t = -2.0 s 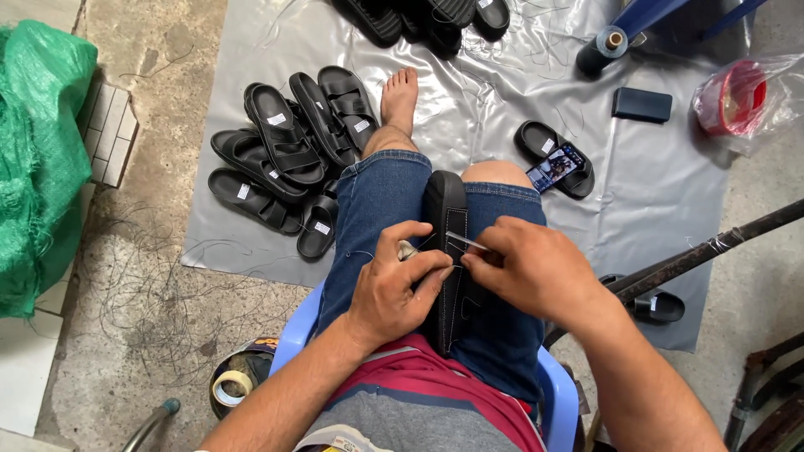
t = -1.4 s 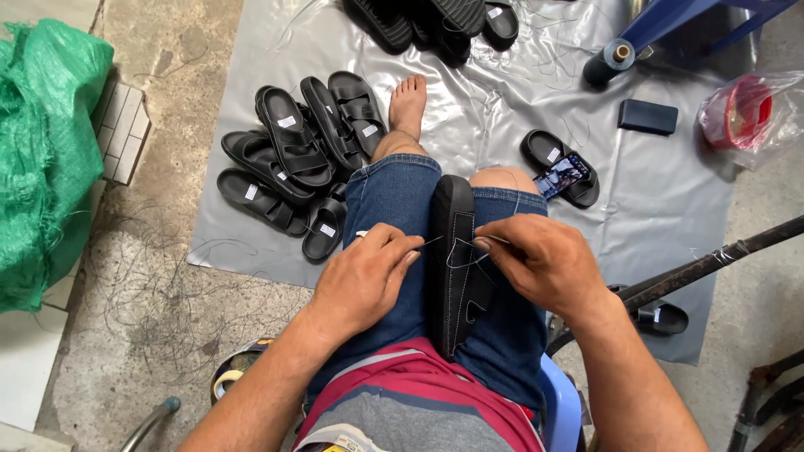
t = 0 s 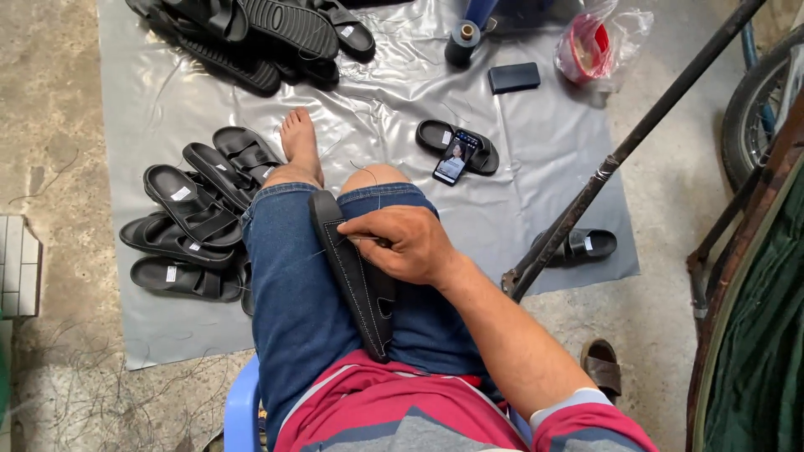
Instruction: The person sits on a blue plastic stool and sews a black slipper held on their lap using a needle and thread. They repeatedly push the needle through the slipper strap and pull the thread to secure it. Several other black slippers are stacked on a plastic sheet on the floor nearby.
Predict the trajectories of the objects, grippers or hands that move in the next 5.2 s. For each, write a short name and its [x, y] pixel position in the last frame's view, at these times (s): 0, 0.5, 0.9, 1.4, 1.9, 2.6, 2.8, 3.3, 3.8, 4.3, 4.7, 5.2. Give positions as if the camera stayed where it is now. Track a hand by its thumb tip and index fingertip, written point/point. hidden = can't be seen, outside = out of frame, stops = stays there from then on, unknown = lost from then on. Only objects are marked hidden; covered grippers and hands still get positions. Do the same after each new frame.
sewing awl needle: [364, 236] [458, 285] [453, 225] [332, 242] [330, 242] [333, 240] [317, 244] [331, 240] [329, 238] [359, 216] [348, 237] [407, 161]
thin sewing thread: [314, 255] [386, 273] [364, 258] [250, 301] [248, 302] [256, 303] [272, 291] [315, 261] [331, 248] [347, 235] [331, 251] [336, 247]
right hand: [355, 234]/[341, 230] [440, 294]/[435, 296] [451, 231]/[434, 212] [366, 241]/[337, 240] [367, 239]/[330, 237] [345, 239]/[335, 238] [334, 248]/[323, 242] [351, 251]/[332, 238] [351, 248]/[329, 233] [407, 231]/[355, 207] [343, 241]/[361, 241] [418, 169]/[404, 152]

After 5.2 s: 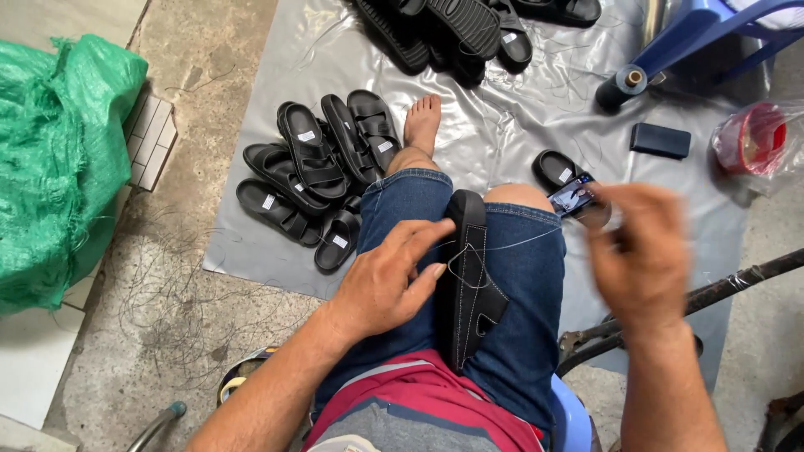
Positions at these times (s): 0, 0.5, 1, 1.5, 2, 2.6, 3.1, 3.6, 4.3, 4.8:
black slipper with white stitching: [470, 280] [466, 278] [466, 286] [462, 276] [467, 275] [461, 269] [455, 272] [463, 275] [485, 284] [482, 287]
sewing awl needle: [590, 201] [501, 225] [506, 250] [474, 235] [474, 235] [472, 233] [475, 232] [477, 235] [501, 230] [475, 252]
thin sewing thread: [484, 254] [443, 246] [446, 253] [451, 240] [379, 259] [373, 258] [431, 248] [453, 243] [485, 235] [480, 244]
left hand: [438, 267]/[451, 228] [375, 269]/[422, 273] [426, 266]/[446, 239] [458, 273]/[443, 222] [461, 271]/[456, 243] [466, 271]/[458, 241] [403, 266]/[409, 269] [437, 255]/[484, 206] [470, 238]/[479, 229] [462, 271]/[471, 262]
right hand: [596, 212]/[594, 191] [483, 228]/[484, 216] [491, 254]/[488, 239] [511, 252]/[476, 232] [508, 249]/[477, 233] [483, 236]/[478, 229] [493, 245]/[478, 230] [499, 252]/[477, 226] [495, 237]/[493, 221] [485, 258]/[501, 270]

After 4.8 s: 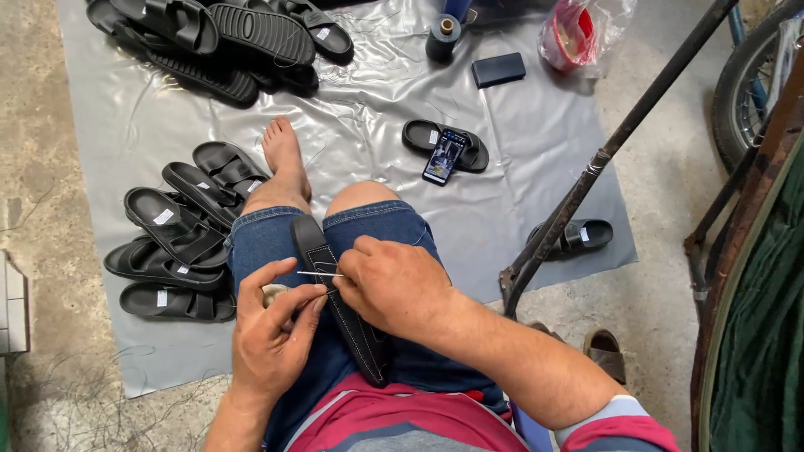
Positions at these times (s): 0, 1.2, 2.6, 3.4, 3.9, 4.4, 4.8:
black slipper with white stitching: [347, 305] [329, 304] [317, 305] [324, 300] [315, 296] [311, 303] [311, 306]
sewing awl needle: [327, 275] [332, 249] [308, 257] [318, 254] [305, 254] stops
thin sewing thread: [325, 266] [326, 277] [219, 323] [237, 332] [232, 327] [289, 285] [284, 275]
left hand: [319, 301]/[320, 290] [278, 307]/[290, 290] [317, 300]/[266, 265] [323, 294]/[297, 274] [325, 291]/[293, 274] [261, 316]/[271, 307] [272, 280]/[262, 257]
right hand: [337, 277]/[361, 278] [332, 255]/[321, 247] [349, 254]/[303, 253] [350, 253]/[322, 248] [322, 253]/[304, 250] [324, 260]/[311, 252] [325, 262]/[309, 250]

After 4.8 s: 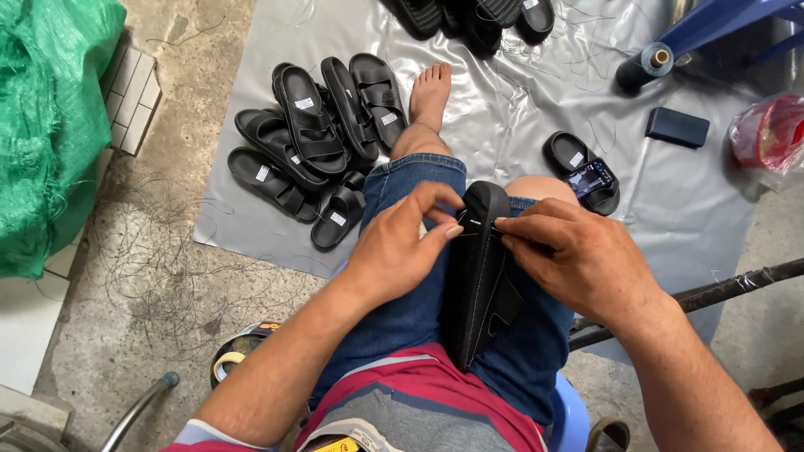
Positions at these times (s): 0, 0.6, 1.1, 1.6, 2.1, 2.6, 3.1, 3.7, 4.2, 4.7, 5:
black slipper with white stitching: [480, 276] [490, 283] [502, 286] [506, 291] [508, 292] [497, 289] [493, 287] [483, 278] [483, 280] [474, 273] [475, 274]
sewing awl needle: [495, 227] [555, 218] [533, 234] [544, 239] [554, 245] [548, 221] [545, 246] [498, 223] stops
thin sewing thread: [467, 234] [532, 224] [510, 241] [521, 255] [518, 255] [473, 245] [475, 235] [385, 242] [387, 252] [378, 252] [378, 253]
left hand: [452, 232]/[456, 206] [499, 247]/[508, 203] [503, 231]/[507, 222] [488, 271]/[494, 261] [453, 248]/[465, 223] [437, 261]/[464, 218] [434, 249]/[456, 225] [481, 271]/[472, 221] [480, 267]/[478, 239] stops
right hand: [509, 243]/[498, 223] [600, 254]/[560, 212] [525, 233]/[516, 240] [588, 257]/[581, 257] [542, 247]/[540, 236] [525, 225]/[519, 214] [532, 254]/[517, 227] [538, 240]/[500, 219] [534, 235]/[502, 218] [512, 229]/[494, 217] [508, 228]/[504, 216]

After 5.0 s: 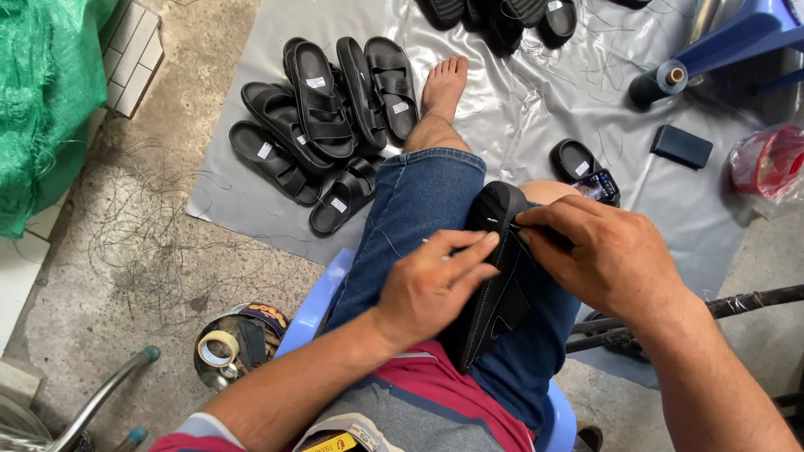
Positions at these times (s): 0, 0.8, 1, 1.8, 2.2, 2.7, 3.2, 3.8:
black slipper with white stitching: [492, 276] [502, 281] [505, 287] [527, 297] [538, 296] [522, 293] [520, 292] [514, 287]
sewing awl needle: [514, 226] [524, 228] [524, 229] [600, 240] [582, 243] [548, 231] [684, 183] [544, 210]
thin sewing thread: [394, 247] [500, 228] [535, 264] [584, 261] [551, 246] [531, 254] [548, 251] [520, 243]
left hand: [492, 272]/[497, 238] [481, 228]/[491, 191] [490, 234]/[533, 194] [552, 232]/[560, 221] [543, 227]/[550, 219] [516, 266]/[527, 263] [481, 248]/[499, 205] [452, 339]/[478, 359]
right hand: [528, 232]/[526, 220] [538, 249]/[529, 218] [536, 247]/[526, 218] [629, 274]/[595, 228] [571, 243]/[558, 242] [547, 242]/[567, 258] [661, 190]/[685, 167] [535, 212]/[537, 204]

